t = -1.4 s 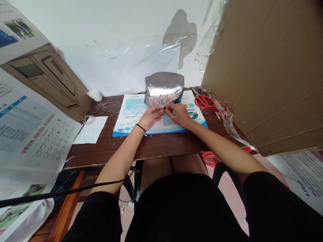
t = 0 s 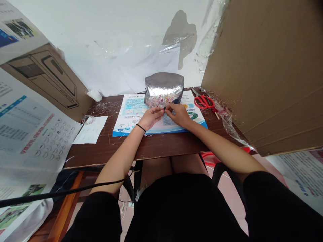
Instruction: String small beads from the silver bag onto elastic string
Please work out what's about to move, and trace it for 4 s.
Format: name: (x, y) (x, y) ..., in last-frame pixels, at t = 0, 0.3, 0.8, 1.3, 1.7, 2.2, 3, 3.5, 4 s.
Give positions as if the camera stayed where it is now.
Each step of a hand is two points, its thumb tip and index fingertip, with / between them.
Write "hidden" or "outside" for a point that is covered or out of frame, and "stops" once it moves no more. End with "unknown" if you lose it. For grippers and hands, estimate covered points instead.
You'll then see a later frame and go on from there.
clear elastic string with beads: (164, 111) (164, 111) (164, 111) (164, 111) (159, 111) (154, 111) (163, 110) (170, 105) (169, 106)
left hand: (165, 111)/(162, 110) (165, 111)/(163, 110) (165, 110)/(164, 111) (164, 108)/(162, 112) (150, 102)/(148, 105) (135, 101)/(137, 105) (164, 111)/(160, 112) (162, 99)/(163, 101) (164, 96)/(163, 95)
right hand: (166, 111)/(166, 112) (166, 111)/(166, 112) (165, 111)/(165, 112) (165, 112)/(164, 111) (167, 111)/(167, 111) (170, 111)/(169, 111) (164, 109)/(163, 109) (172, 104)/(171, 105) (170, 106)/(168, 107)

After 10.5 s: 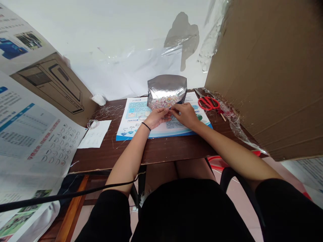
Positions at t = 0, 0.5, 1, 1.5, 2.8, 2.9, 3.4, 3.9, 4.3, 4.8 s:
clear elastic string with beads: (170, 110) (170, 111) (169, 110) (161, 111) (169, 110) (170, 109) (171, 112) (171, 111) (169, 112) (170, 109)
left hand: (169, 109)/(170, 112) (172, 108)/(171, 114) (169, 106)/(168, 112) (145, 100)/(146, 101) (161, 106)/(163, 109) (162, 109)/(164, 111) (162, 111)/(164, 112) (165, 111)/(165, 112) (165, 107)/(166, 108) (168, 107)/(166, 106)
right hand: (172, 110)/(171, 112) (171, 112)/(170, 111) (171, 110)/(171, 110) (172, 113)/(171, 114) (172, 109)/(170, 111) (172, 108)/(170, 110) (172, 110)/(171, 112) (171, 111)/(171, 113) (171, 111)/(169, 112) (173, 107)/(169, 105)

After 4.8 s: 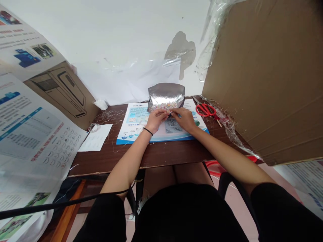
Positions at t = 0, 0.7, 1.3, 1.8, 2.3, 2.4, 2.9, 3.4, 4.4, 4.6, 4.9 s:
clear elastic string with beads: (170, 114) (170, 114) (170, 114) (170, 115) (168, 115) (167, 116) (157, 119) (154, 122) (169, 117) stops
left hand: (167, 113)/(166, 112) (168, 114)/(168, 114) (168, 113)/(168, 115) (169, 114)/(169, 116) (168, 112)/(168, 117) (163, 108)/(164, 113) (141, 107)/(141, 108) (133, 102)/(134, 105) (166, 116)/(167, 117) stops
right hand: (173, 113)/(169, 111) (172, 112)/(171, 114) (172, 113)/(171, 114) (172, 114)/(170, 115) (170, 116)/(169, 116) (171, 116)/(169, 116) (171, 119)/(170, 119) (171, 122)/(170, 122) (171, 115)/(168, 116) (172, 116)/(170, 118) (171, 118)/(170, 120)

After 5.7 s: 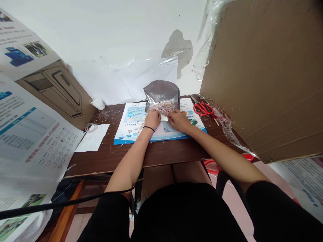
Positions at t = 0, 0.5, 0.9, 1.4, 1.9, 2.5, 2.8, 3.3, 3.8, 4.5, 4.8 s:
left hand: (159, 116)/(161, 118) (162, 114)/(163, 115) (161, 113)/(162, 115) (158, 110)/(160, 110) (164, 112)/(164, 111) (165, 113)/(164, 114) (164, 114)/(165, 112) (164, 113)/(165, 114) stops

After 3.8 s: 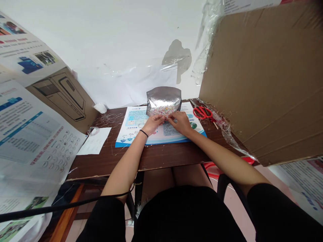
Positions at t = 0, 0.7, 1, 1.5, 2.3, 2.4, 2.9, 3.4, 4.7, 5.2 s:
left hand: (166, 117)/(166, 119) (166, 117)/(167, 119) (166, 117)/(167, 119) (166, 117)/(167, 119) (167, 117)/(167, 120) (167, 117)/(167, 120) (167, 117)/(167, 121) (168, 117)/(166, 123) (153, 106)/(153, 110) (159, 114)/(161, 115)

